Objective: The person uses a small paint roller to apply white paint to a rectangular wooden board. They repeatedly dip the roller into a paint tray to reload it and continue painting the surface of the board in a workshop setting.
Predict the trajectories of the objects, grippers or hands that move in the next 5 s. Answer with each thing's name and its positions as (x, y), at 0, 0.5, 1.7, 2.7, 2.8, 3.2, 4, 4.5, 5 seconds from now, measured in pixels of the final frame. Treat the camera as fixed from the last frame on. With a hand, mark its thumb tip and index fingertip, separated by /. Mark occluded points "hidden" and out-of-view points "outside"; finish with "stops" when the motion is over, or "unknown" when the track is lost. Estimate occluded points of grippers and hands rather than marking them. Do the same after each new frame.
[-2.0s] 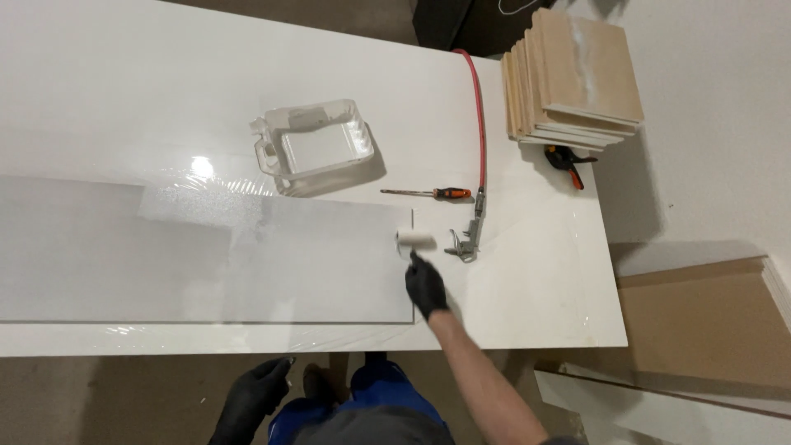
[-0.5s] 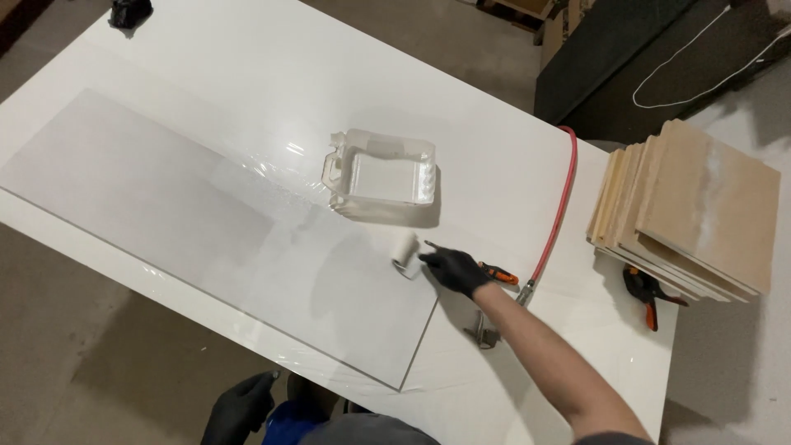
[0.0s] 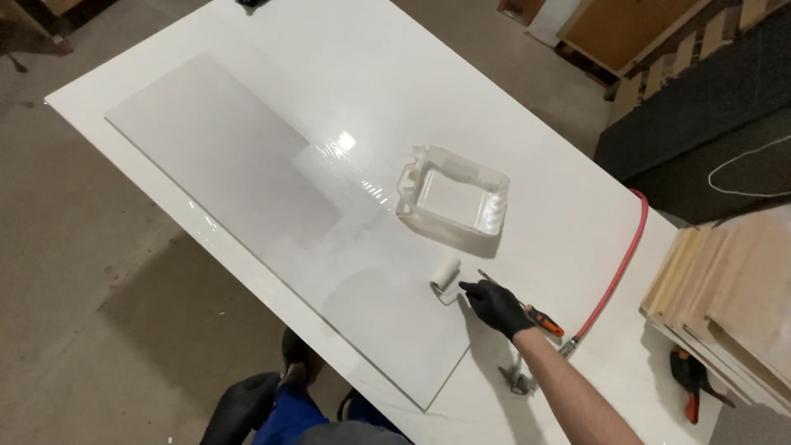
small white paint roller: (445, 281) (315, 163) (384, 251) (470, 338) (482, 352) (429, 322) (312, 217) (461, 376) (366, 292)
left hand: (277, 375)/(279, 377) (214, 348)/(222, 351) (255, 375)/(259, 365) (284, 380)/(292, 391) (293, 386)/(306, 385) (274, 383)/(282, 387) (187, 367)/(205, 365) (284, 390)/(295, 392) (241, 384)/(256, 381)
right hand: (473, 287)/(474, 286) (334, 170)/(328, 168) (409, 264)/(398, 254) (502, 364)/(488, 347) (509, 380)/(501, 362) (459, 344)/(445, 329) (332, 226)/(325, 218) (494, 402)/(481, 387) (392, 311)/(381, 299)

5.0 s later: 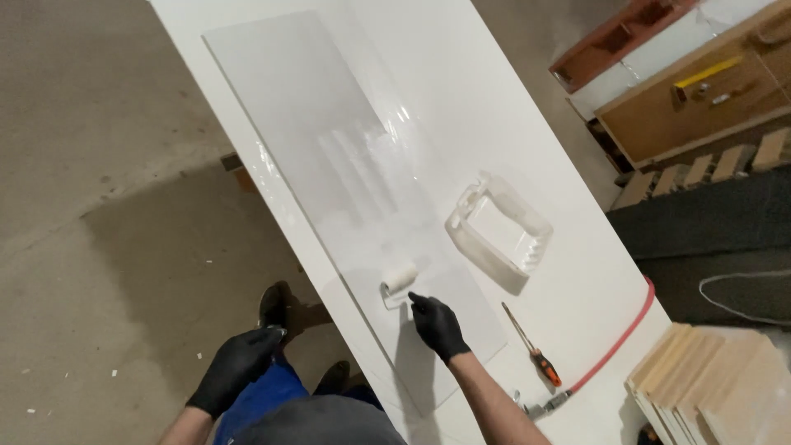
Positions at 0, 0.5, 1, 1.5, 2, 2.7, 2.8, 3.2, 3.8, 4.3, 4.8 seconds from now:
small white paint roller: (398, 283) (340, 178) (449, 401) (382, 295) (339, 228) (416, 372) (396, 339) (306, 181) (379, 305) (476, 366) outside
left hand: (281, 331)/(288, 333) (248, 299)/(259, 298) (308, 352)/(312, 356) (275, 339)/(281, 342) (262, 310)/(265, 333) (317, 345)/(321, 348) (305, 337)/(304, 357) (247, 288)/(256, 299) (283, 249)/(287, 257) (344, 300)/(361, 303) (345, 299)/(346, 304)
right hand: (417, 308)/(410, 293) (352, 195)/(348, 186) (471, 432)/(463, 411) (400, 320)/(392, 306) (357, 252)/(348, 237) (435, 405)/(430, 384) (415, 369)/(409, 351) (323, 203)/(314, 190) (394, 336)/(393, 321) (456, 402)/(446, 381) outside

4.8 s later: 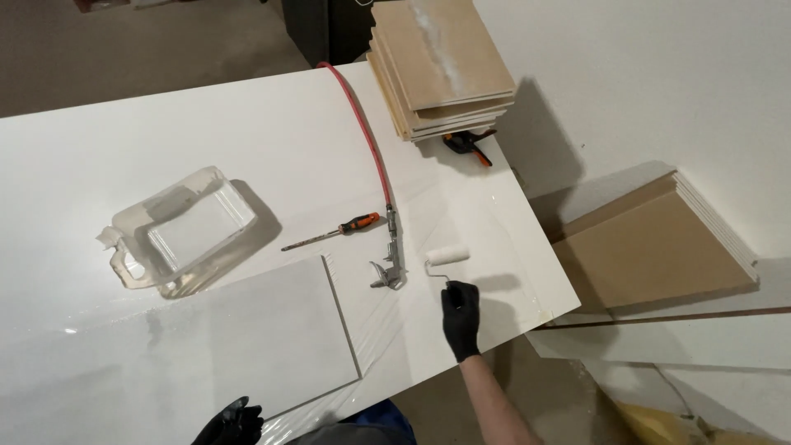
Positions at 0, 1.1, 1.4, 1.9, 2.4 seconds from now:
small white paint roller: (444, 260) (349, 271) (333, 265) (338, 268) (328, 274)
left hand: (241, 401)/(248, 400) (231, 437)/(250, 415) (235, 443)/(243, 420) outside/(238, 426) (237, 437)/(234, 415)
right hand: (446, 290)/(445, 284) (379, 267)/(374, 262) (361, 258)/(357, 263) (365, 258)/(360, 257) (354, 287)/(342, 263)

